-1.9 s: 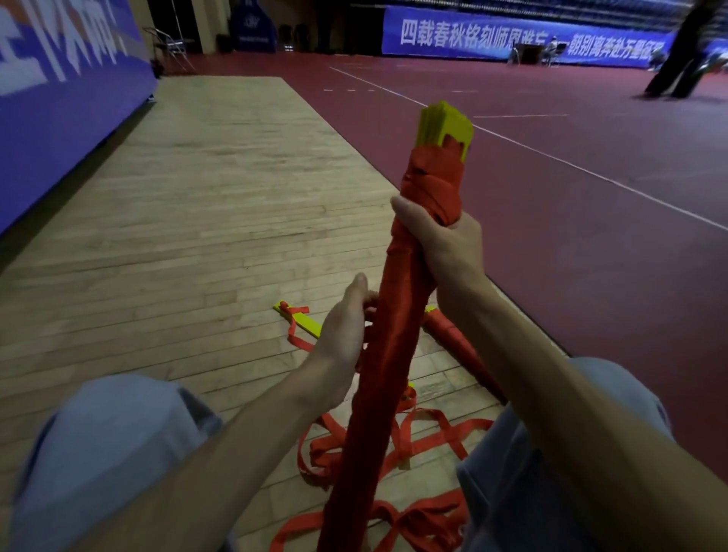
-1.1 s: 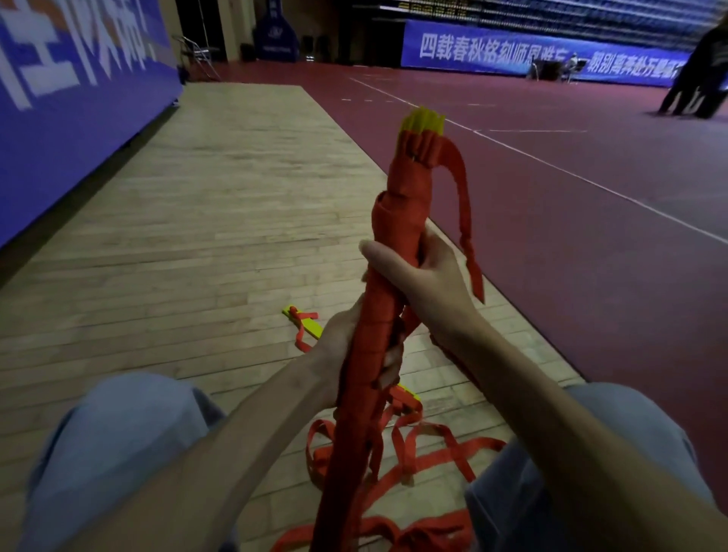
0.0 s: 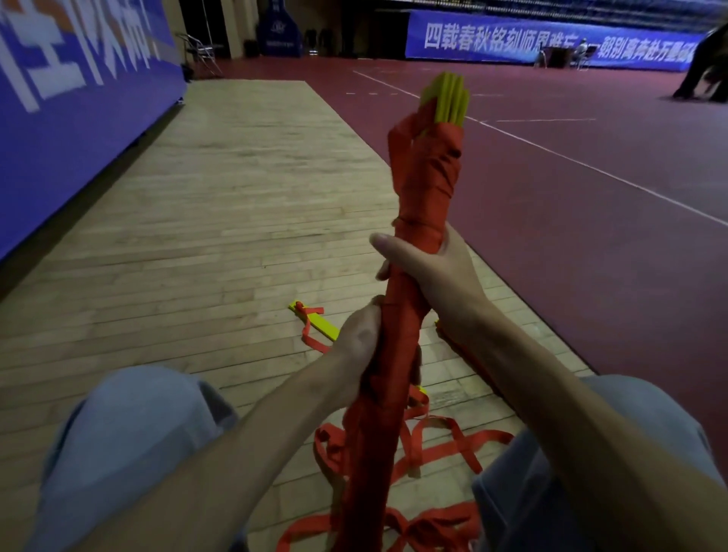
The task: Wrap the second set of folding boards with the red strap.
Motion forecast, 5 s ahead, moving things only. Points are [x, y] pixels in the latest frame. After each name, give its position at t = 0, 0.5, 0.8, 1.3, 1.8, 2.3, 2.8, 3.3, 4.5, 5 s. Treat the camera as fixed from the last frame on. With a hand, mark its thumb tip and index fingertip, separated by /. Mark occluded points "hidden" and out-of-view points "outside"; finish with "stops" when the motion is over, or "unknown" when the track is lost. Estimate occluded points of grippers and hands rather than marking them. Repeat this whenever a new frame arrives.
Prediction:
bundle of yellow boards wrapped in red strap: [400, 319] [398, 329] [380, 330] [392, 317] [389, 318] [394, 310] [389, 313] [386, 294] [383, 313] [383, 306]
left hand: [389, 306]/[417, 338] [383, 294]/[429, 344] [392, 290]/[420, 351] [374, 308]/[397, 331] [398, 306]/[425, 335] [366, 297]/[397, 325] [391, 300]/[425, 332] [380, 291]/[406, 329] [388, 310]/[415, 344] [380, 302]/[397, 321]
right hand: [370, 241]/[391, 228] [388, 223]/[408, 234] [375, 230]/[382, 242] [378, 229]/[396, 259] [365, 234]/[380, 247] [395, 215]/[401, 245] [373, 228]/[385, 241] [389, 219]/[397, 230] [364, 257]/[381, 238] [360, 254]/[384, 236]

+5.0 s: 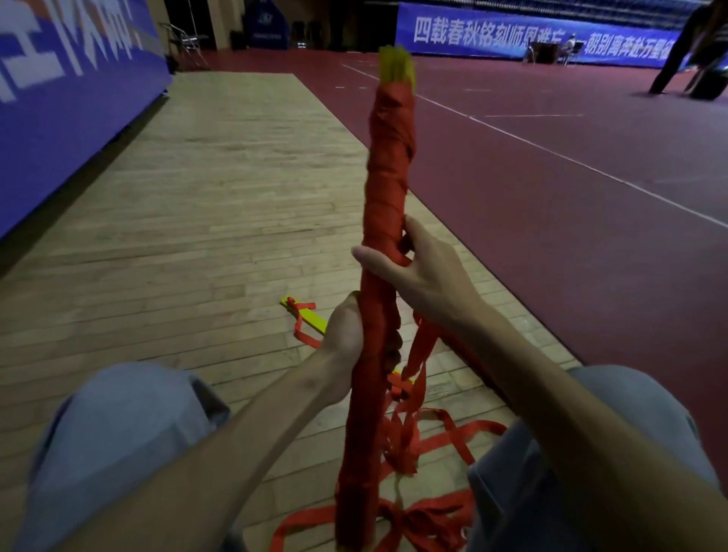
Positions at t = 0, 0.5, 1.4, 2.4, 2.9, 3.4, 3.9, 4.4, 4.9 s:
bundle of yellow boards wrapped in red strap: [378, 298] [394, 286] [386, 291] [323, 284] [300, 285] [295, 293] [326, 302] [350, 305] [389, 294]
left hand: [374, 294]/[392, 314] [380, 291]/[394, 313] [386, 284]/[417, 323] [353, 247]/[347, 273] [325, 243]/[320, 265] [317, 244]/[310, 265] [362, 262]/[349, 280] [377, 323]/[365, 302] [409, 335]/[430, 320]
right hand: [355, 246]/[378, 228] [366, 242]/[382, 250] [360, 239]/[381, 246] [373, 248]/[372, 257] [386, 228]/[386, 270] [398, 284]/[373, 291] [373, 247]/[370, 245] [378, 254]/[381, 268] [375, 241]/[375, 259]

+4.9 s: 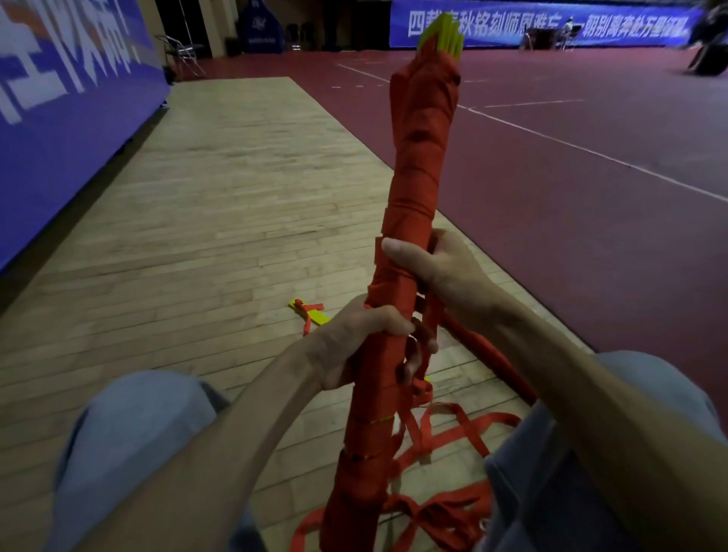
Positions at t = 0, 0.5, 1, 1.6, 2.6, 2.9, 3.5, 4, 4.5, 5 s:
bundle of yellow boards wrapped in red strap: [394, 290] [418, 271] [408, 297] [410, 248] [421, 243] [427, 266] [390, 259] [407, 265] [388, 267] [406, 270]
left hand: [415, 329]/[434, 314] [435, 340]/[419, 298] [434, 325]/[437, 310] [425, 359]/[435, 287] [427, 355]/[436, 303] [452, 352]/[445, 323] [418, 326]/[397, 307] [427, 321]/[412, 296] [411, 297]/[382, 223] [404, 289]/[415, 250]
right hand: [377, 240]/[378, 257] [413, 201]/[436, 221] [406, 212]/[399, 230] [415, 197]/[425, 174] [434, 189]/[425, 224] [414, 197]/[418, 223] [389, 221]/[395, 214] [396, 225]/[399, 242] [396, 226]/[396, 239] [406, 224]/[401, 242]

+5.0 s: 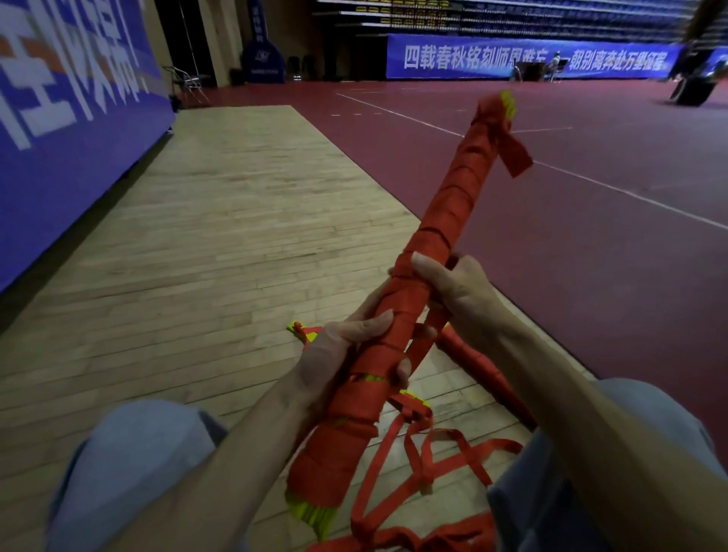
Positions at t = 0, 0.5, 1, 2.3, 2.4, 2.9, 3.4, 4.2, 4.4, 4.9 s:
bundle of yellow boards wrapped in red strap: [405, 298] [413, 297] [415, 299] [418, 279] [412, 278] [406, 284] [390, 252] [406, 240] [390, 240] [423, 237]
left hand: [403, 319]/[414, 279] [415, 379]/[402, 334] [424, 373]/[425, 362] [434, 363]/[397, 309] [419, 363]/[392, 306] [418, 387]/[428, 361] [409, 347]/[387, 312] [422, 353]/[390, 311] [404, 355]/[390, 317] [412, 352]/[404, 316]
right hand: [404, 254]/[400, 270] [401, 258]/[426, 259] [405, 251]/[398, 265] [393, 256]/[403, 280] [399, 245]/[408, 282] [384, 262]/[386, 273] [381, 253]/[389, 252] [362, 272]/[398, 256] [375, 254]/[396, 250] [373, 267]/[391, 261]

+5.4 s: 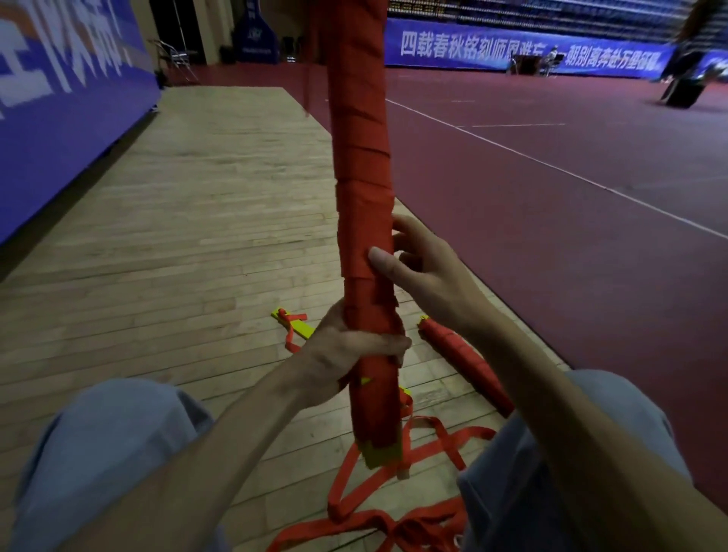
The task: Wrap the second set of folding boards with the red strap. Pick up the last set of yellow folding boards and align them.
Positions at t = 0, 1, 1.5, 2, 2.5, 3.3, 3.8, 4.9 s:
bundle of yellow boards wrapped in red strap: [366, 228] [360, 273] [391, 301] [427, 343] [465, 370] [460, 375] stops
yellow folding board: [308, 332] [308, 332] [308, 332] [308, 332] [308, 332] [349, 343] [356, 314] [304, 317]
long red strap: [398, 478] [398, 478] [398, 478] [398, 478] [398, 478] [398, 478] [398, 478] [372, 352]
left hand: [410, 349]/[399, 318] [397, 346]/[389, 312] [411, 366]/[398, 345] [431, 382]/[424, 365] [442, 403]/[446, 397] [351, 395]/[360, 391] [334, 349]/[347, 343] [329, 258]/[305, 235]
right hand: [369, 249]/[371, 221] [367, 269]/[369, 236] [392, 317]/[389, 322] [419, 348]/[422, 343] [494, 401]/[488, 388] [385, 400]/[393, 404] [394, 329]/[396, 325] [354, 279]/[356, 266]

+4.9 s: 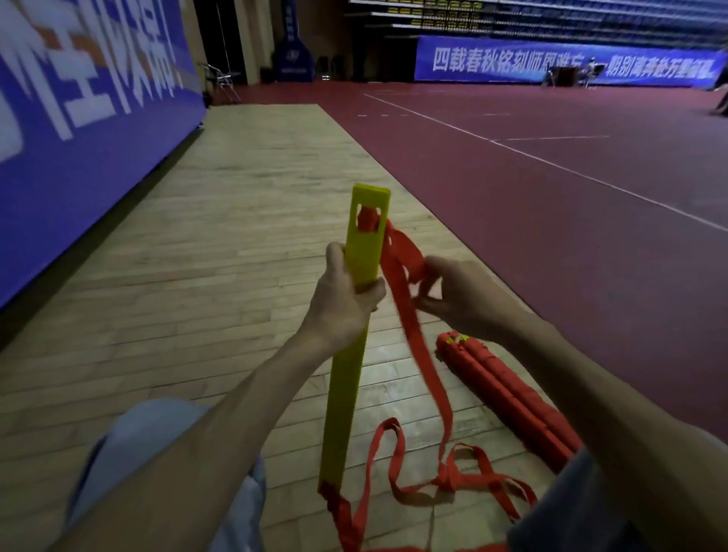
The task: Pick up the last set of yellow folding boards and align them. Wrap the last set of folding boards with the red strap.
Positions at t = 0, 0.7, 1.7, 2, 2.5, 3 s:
yellow folding board: [350, 336] [391, 270] [491, 193] [387, 162] [295, 154] [331, 234]
long red strap: [432, 381] [416, 452] [476, 377] [468, 335] [392, 337] [431, 346]
left hand: [381, 277]/[358, 253] [375, 234]/[359, 200] [452, 312]/[448, 291] [400, 247]/[403, 234] [345, 223]/[354, 222] [342, 230]/[382, 242]
right hand: [405, 300]/[407, 286] [373, 300]/[377, 306] [487, 197]/[486, 206] [442, 235]/[432, 258] [369, 328]/[367, 318] [414, 298]/[393, 303]

